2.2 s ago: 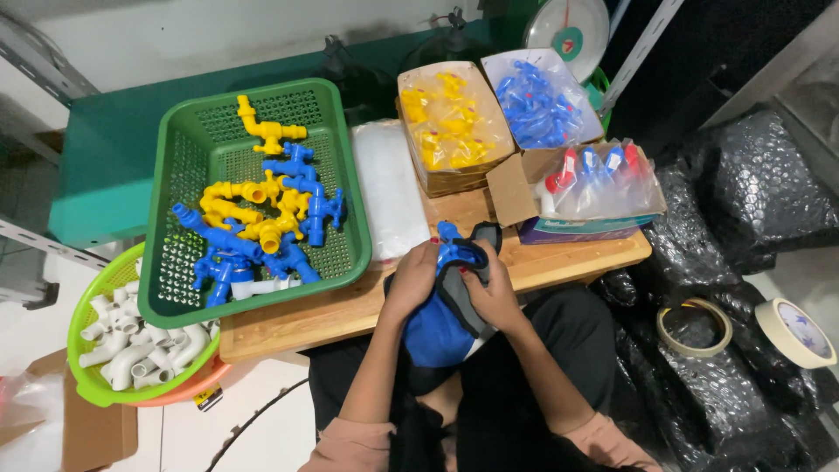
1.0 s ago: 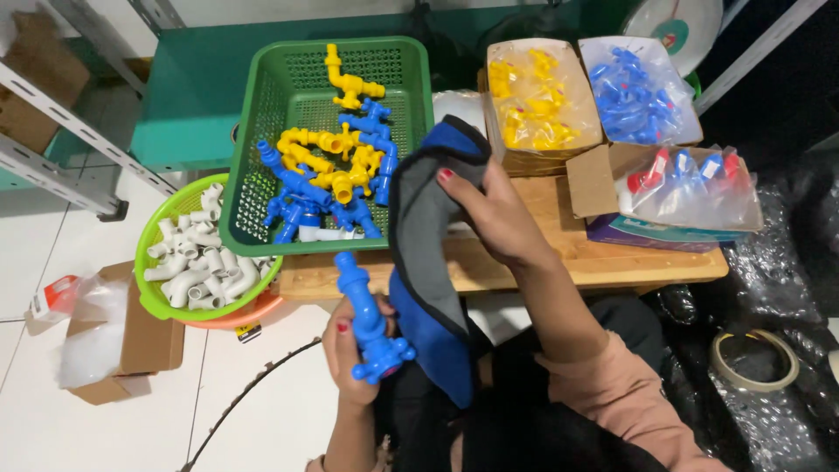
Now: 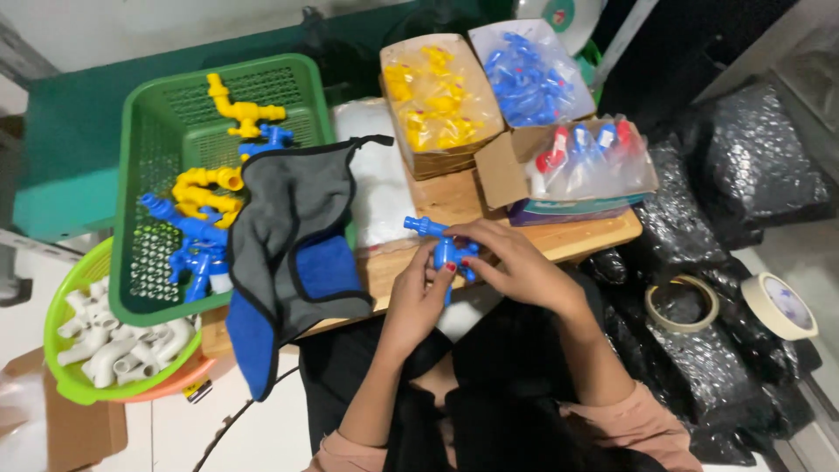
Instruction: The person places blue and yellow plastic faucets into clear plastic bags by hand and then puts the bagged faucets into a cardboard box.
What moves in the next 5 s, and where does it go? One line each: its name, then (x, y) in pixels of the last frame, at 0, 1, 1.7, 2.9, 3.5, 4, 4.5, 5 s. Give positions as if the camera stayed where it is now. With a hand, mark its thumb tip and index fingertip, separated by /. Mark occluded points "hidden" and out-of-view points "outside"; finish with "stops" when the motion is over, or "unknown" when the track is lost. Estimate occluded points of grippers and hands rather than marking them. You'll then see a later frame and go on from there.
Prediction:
blue plastic faucet: (444, 250) (471, 227) (471, 227) (471, 227) (502, 247) (508, 300) (516, 311) (510, 298)
clear plastic bag: hidden (395, 213) (427, 260) (445, 252) (453, 249) (470, 263) (474, 252) (486, 246)
left hand: (450, 267)/(444, 247) (437, 251)/(407, 225) (450, 291)/(472, 277) (424, 270)/(446, 262) (444, 269)/(452, 256) (464, 258)/(475, 241) (468, 291)/(492, 247) (468, 290)/(506, 251)
right hand: (462, 261)/(445, 230) (482, 263)/(490, 229) (473, 283)/(471, 253) (489, 266)/(516, 228) (508, 264)/(524, 236) (515, 324)/(530, 290) (534, 315)/(536, 302) (529, 311)/(535, 297)

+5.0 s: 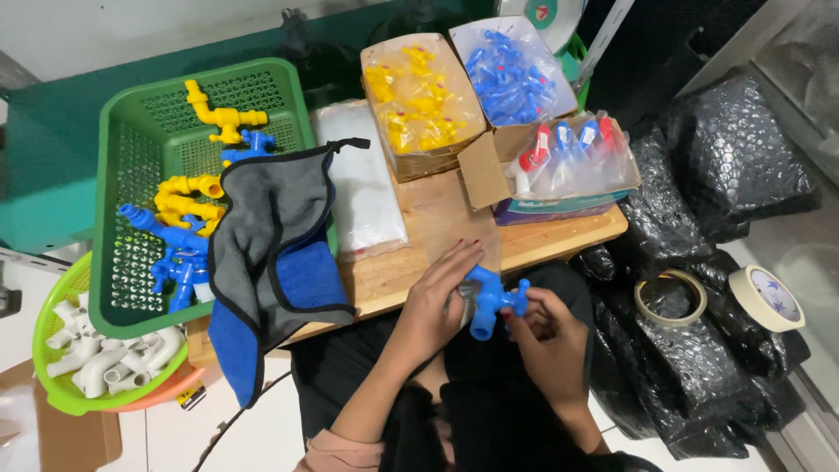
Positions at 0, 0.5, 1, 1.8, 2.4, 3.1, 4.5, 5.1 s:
blue plastic faucet: (489, 300) (474, 311) (471, 308) (439, 289) (430, 298) (435, 325) (456, 346) (450, 383)
clear plastic bag: (463, 249) (460, 242) (447, 243) (435, 257) (441, 302) (426, 379) (458, 380) (449, 360)
left hand: (447, 294)/(483, 253) (483, 311)/(488, 263) (465, 310)/(480, 267) (449, 296)/(454, 248) (442, 314)/(451, 274) (459, 339)/(440, 298) (452, 347)/(431, 340) (445, 362)/(401, 337)
right hand: (509, 312)/(515, 298) (487, 320)/(485, 286) (485, 313)/(481, 276) (481, 295)/(467, 275) (472, 319)/(465, 326) (494, 333)/(486, 331) (511, 324)/(499, 328) (471, 323)/(475, 322)

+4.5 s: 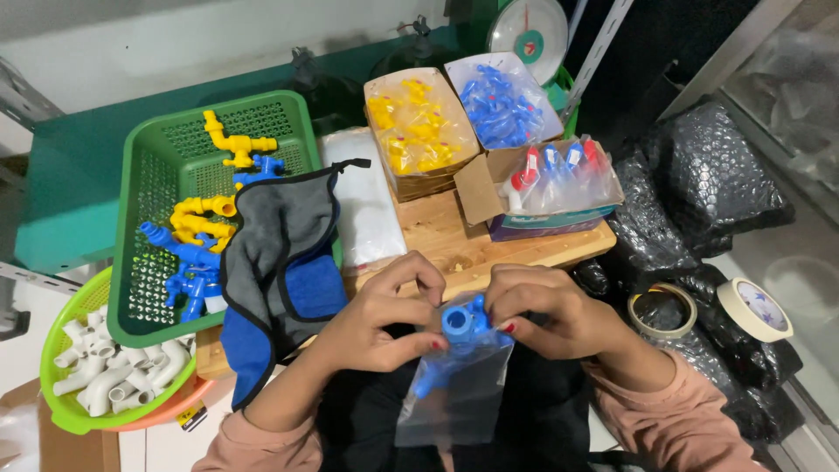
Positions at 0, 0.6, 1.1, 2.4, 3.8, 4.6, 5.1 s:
blue plastic faucet: (452, 341) (447, 374) (433, 367) (429, 319) (435, 300) (429, 297) (440, 288)
clear plastic bag: (455, 378) (447, 359) (433, 352) (439, 307) (447, 286) (437, 294) (446, 295)
left hand: (449, 347)/(430, 343) (443, 360)/(402, 338) (446, 367)/(439, 365) (437, 309)/(438, 307) (426, 271)/(428, 276) (423, 253)/(422, 248) (431, 269)/(434, 245)
right hand: (503, 323)/(492, 329) (466, 324)/(470, 325) (424, 362)/(421, 338) (481, 284)/(494, 290) (448, 272)/(446, 271) (437, 269)/(428, 249) (448, 253)/(440, 251)

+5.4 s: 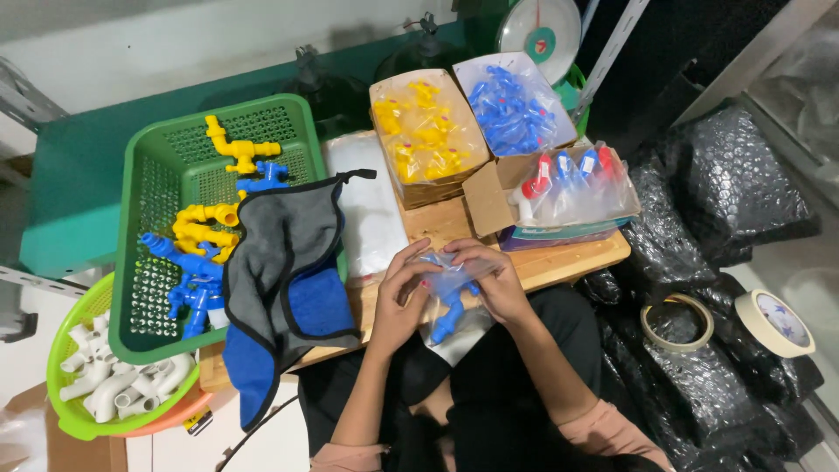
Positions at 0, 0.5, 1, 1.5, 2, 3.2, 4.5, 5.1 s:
blue plastic faucet: (448, 300) (445, 298) (441, 295) (439, 286) (506, 205) (468, 90) (476, 100) hidden
clear plastic bag: (454, 308) (453, 306) (449, 301) (447, 292) (509, 206) (465, 85) (476, 97) hidden
left hand: (428, 283)/(440, 270) (435, 291)/(428, 279) (429, 292)/(424, 266) (429, 287)/(419, 262) (488, 217)/(470, 177) (478, 113)/(465, 98) (477, 111)/(467, 82) (473, 112)/(467, 90)
right hand: (463, 263)/(452, 265) (466, 275)/(448, 272) (471, 305)/(444, 263) (441, 291)/(442, 234) (529, 201)/(527, 140) (457, 91)/(456, 79) (481, 126)/(472, 76) (475, 110)/(465, 79)

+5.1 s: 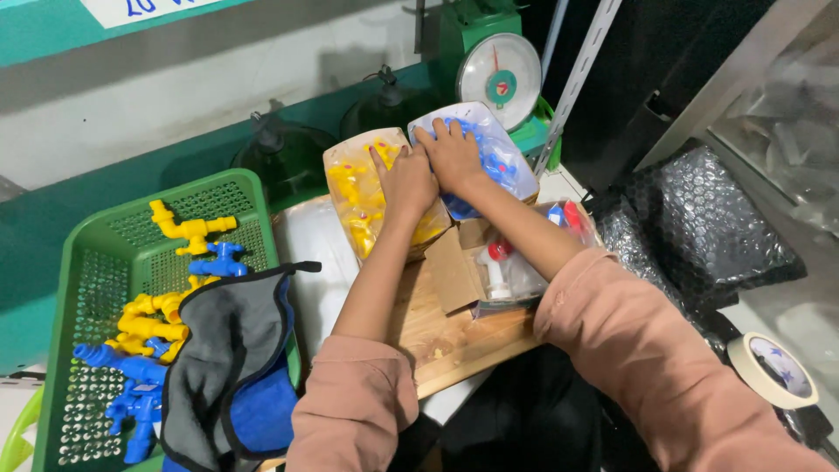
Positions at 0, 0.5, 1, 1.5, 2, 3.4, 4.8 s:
gray and blue cloth: (232, 375) (232, 375) (232, 375) (242, 374) (257, 373) (579, 335) (486, 374)
yellow plastic faucet: (151, 328) (151, 328) (151, 328) hidden hidden (130, 425) (162, 343)
blue plastic faucet: hidden hidden hidden hidden hidden (185, 404) (253, 313)
left hand: (430, 173)/(422, 151) (414, 155)/(400, 120) (260, 249)/(245, 221) (186, 317)/(179, 293) (205, 336)/(202, 320) (82, 457)/(73, 401) (260, 331)/(248, 305)
right hand: (436, 166)/(421, 137) (429, 169)/(406, 116) (256, 272)/(246, 248) (219, 331)/(267, 304) (269, 335)/(268, 300) (648, 296)/(638, 265) (564, 362)/(548, 333)

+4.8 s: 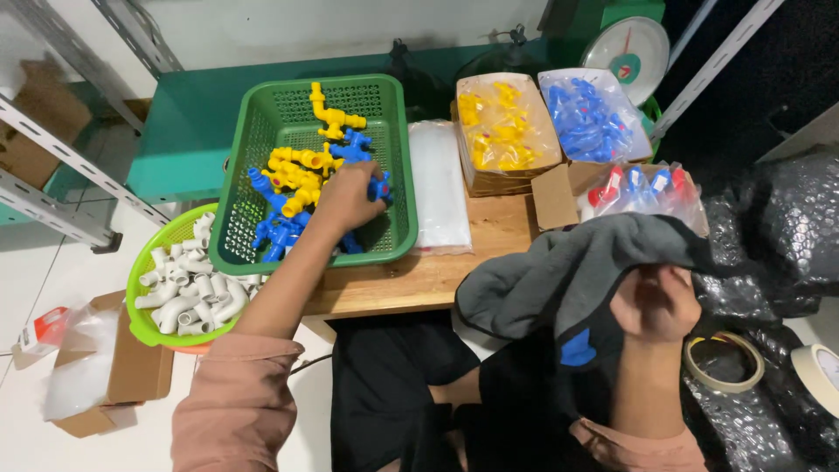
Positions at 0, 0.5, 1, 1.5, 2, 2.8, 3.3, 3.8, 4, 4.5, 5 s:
gray and blue cloth: (577, 278) (583, 274) (606, 252) (515, 252) (490, 284) (496, 284) (499, 274) (507, 285) (508, 274) (498, 292) (497, 290)
blue plastic faucet: (378, 189) (346, 146) (498, 272) (466, 250) (456, 253) (462, 248) (458, 242) (475, 258) (467, 257) (471, 268) (468, 267)
left hand: (381, 204)/(377, 180) (338, 159)/(331, 129) (479, 298)/(470, 267) (476, 237)/(460, 222) (448, 227)/(452, 231) (444, 221)/(456, 234) (439, 222)/(449, 231) (466, 233)/(468, 244) (452, 231)/(461, 241) (466, 236)/(472, 247) (463, 237)/(467, 247)
right hand: (664, 269)/(658, 239) (631, 236)/(635, 199) (584, 234)/(599, 205) (511, 222)/(526, 210) (480, 236)/(482, 222) (503, 224)/(500, 219) (502, 230)/(503, 213) (518, 214)/(510, 236) (532, 214)/(523, 212) (490, 231)/(489, 247) (493, 228)/(494, 249)

